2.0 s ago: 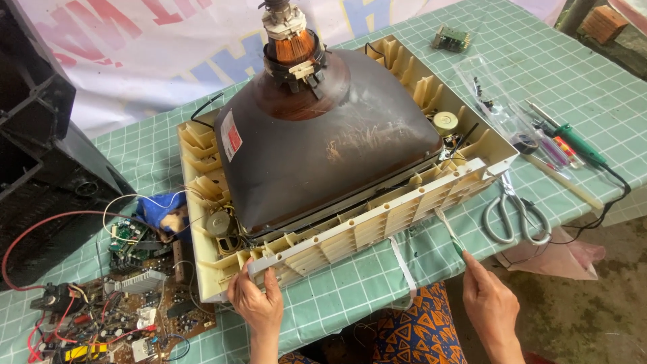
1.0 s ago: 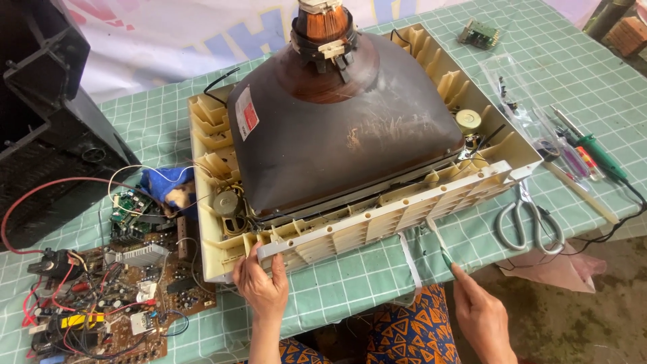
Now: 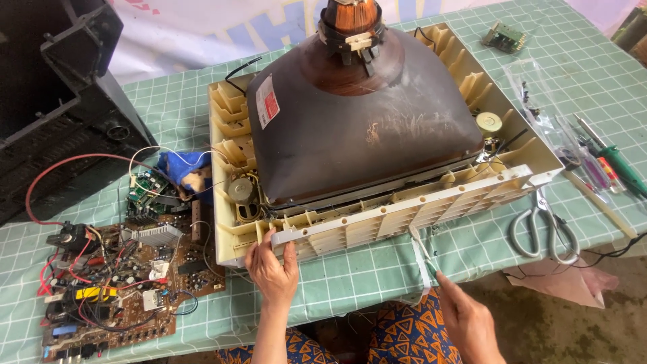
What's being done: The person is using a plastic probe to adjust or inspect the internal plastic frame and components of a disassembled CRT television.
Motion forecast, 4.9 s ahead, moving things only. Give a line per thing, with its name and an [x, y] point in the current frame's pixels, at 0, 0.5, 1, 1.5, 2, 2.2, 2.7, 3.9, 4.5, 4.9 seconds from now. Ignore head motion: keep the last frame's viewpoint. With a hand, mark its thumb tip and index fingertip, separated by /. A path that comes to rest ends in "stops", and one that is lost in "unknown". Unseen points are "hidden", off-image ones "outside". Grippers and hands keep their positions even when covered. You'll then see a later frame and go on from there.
white and green toothbrush: [429, 259] [413, 266] [399, 260] [396, 263] [406, 260] [408, 259] [397, 262] [415, 256] [436, 256] [442, 248]
right hand: [447, 297]/[443, 272] [432, 300]/[431, 288] [410, 283]/[405, 265] [409, 287]/[405, 271] [414, 283]/[408, 272] [413, 284]/[405, 273] [406, 284]/[398, 276] [420, 280]/[409, 278] [439, 281]/[427, 273] [446, 271]/[432, 266]

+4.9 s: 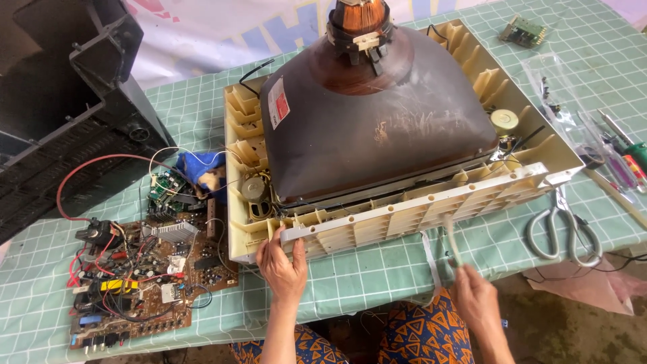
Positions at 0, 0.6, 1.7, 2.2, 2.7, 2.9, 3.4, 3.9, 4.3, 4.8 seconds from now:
white and green toothbrush: [454, 248] [453, 248] [448, 246] [376, 271] [356, 270] [372, 265] [372, 265] [370, 264] [332, 278] [345, 276]
left hand: [299, 242]/[284, 230] [299, 243]/[284, 230] [300, 242]/[283, 230] [299, 242]/[284, 228] [299, 242]/[287, 228] [299, 242]/[287, 228] [299, 243]/[287, 229] [285, 246]/[277, 228] [271, 249]/[267, 233] [271, 252]/[269, 236]
right hand: [458, 271]/[444, 266] [457, 274]/[443, 269] [452, 272]/[436, 265] [388, 294]/[376, 284] [367, 288]/[354, 286] [381, 288]/[368, 283] [381, 287]/[368, 285] [380, 287]/[367, 286] [347, 299]/[335, 300] [358, 298]/[349, 300]

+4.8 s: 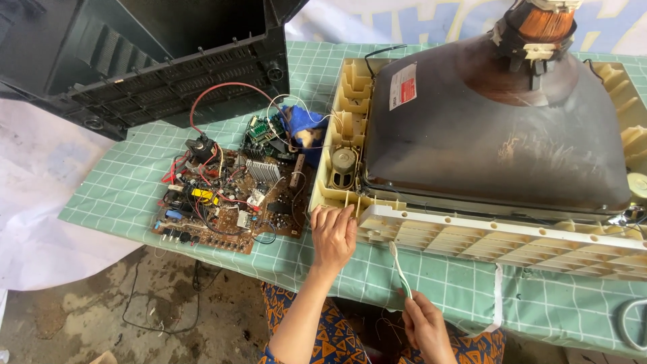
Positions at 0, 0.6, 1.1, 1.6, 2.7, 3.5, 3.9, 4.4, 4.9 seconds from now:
white and green toothbrush: [400, 273] [413, 276] [420, 276] [424, 277] [455, 284] [465, 295] [445, 283] [455, 286] [437, 286]
right hand: [407, 298]/[396, 296] [419, 301]/[405, 294] [424, 303]/[411, 294] [427, 303]/[414, 296] [458, 310]/[442, 300] [478, 328]/[479, 318] [462, 312]/[461, 301] [474, 316]/[471, 308] [456, 316]/[453, 309]

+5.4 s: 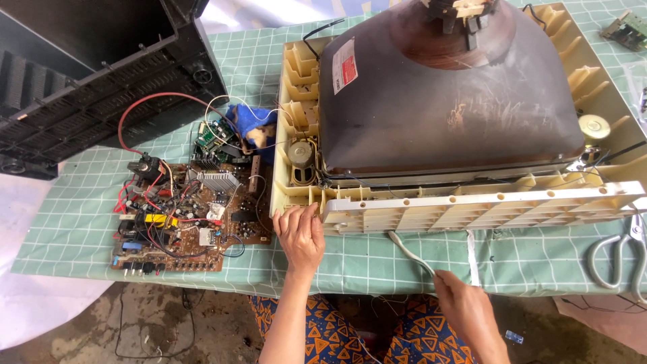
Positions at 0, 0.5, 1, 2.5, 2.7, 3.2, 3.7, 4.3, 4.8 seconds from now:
white and green toothbrush: [417, 259] [414, 257] [409, 257] [392, 255] [410, 254] [448, 260] [483, 261] [482, 266] [492, 266]
right hand: [435, 283]/[434, 276] [433, 280]/[432, 270] [430, 282]/[428, 271] [412, 277]/[409, 263] [427, 281]/[423, 268] [465, 288]/[462, 278] [495, 291]/[492, 283] [497, 292]/[498, 287] [506, 292]/[507, 291]

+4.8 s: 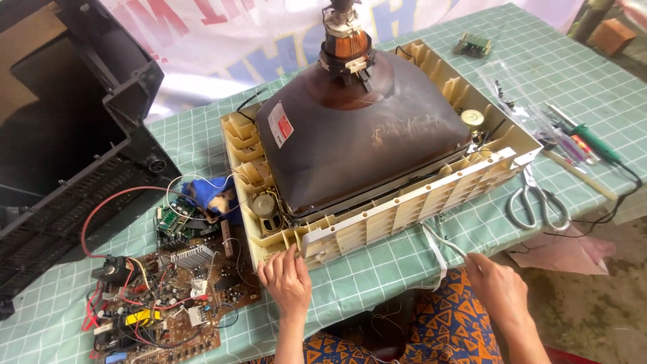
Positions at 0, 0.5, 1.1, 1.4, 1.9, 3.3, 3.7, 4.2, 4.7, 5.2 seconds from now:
white and green toothbrush: [449, 244] [436, 243] [443, 243] [444, 245] [440, 244] [465, 236] [466, 234] [471, 235] [472, 231] [484, 226]
right hand: [465, 260]/[467, 259] [455, 257]/[459, 258] [460, 255]/[461, 262] [463, 256]/[464, 266] [459, 255]/[461, 261] [486, 250]/[489, 260] [486, 247]/[491, 257] [491, 251]/[492, 258] [493, 244]/[496, 253] [502, 240]/[507, 256]

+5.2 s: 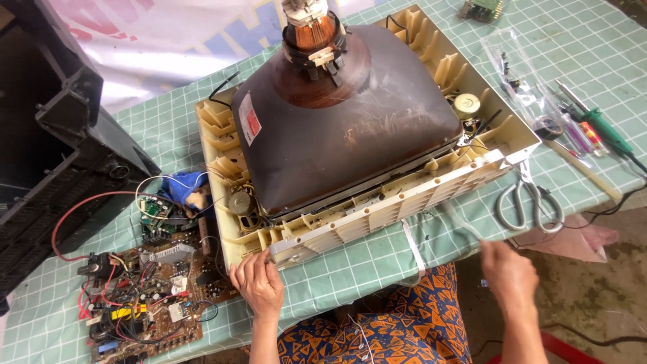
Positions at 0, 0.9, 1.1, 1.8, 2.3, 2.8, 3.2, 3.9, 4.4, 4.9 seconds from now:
white and green toothbrush: [467, 225] [483, 218] [475, 225] [423, 234] [425, 232] [426, 239] [421, 241] [385, 246] [377, 249] [387, 244]
right hand: [483, 242]/[488, 258] [492, 244]/[491, 229] [485, 252]/[484, 243] [440, 259]/[437, 239] [438, 257]/[436, 242] [445, 262]/[441, 247] [439, 266]/[435, 250] [401, 272]/[397, 253] [396, 273]/[392, 256] [403, 270]/[400, 252]

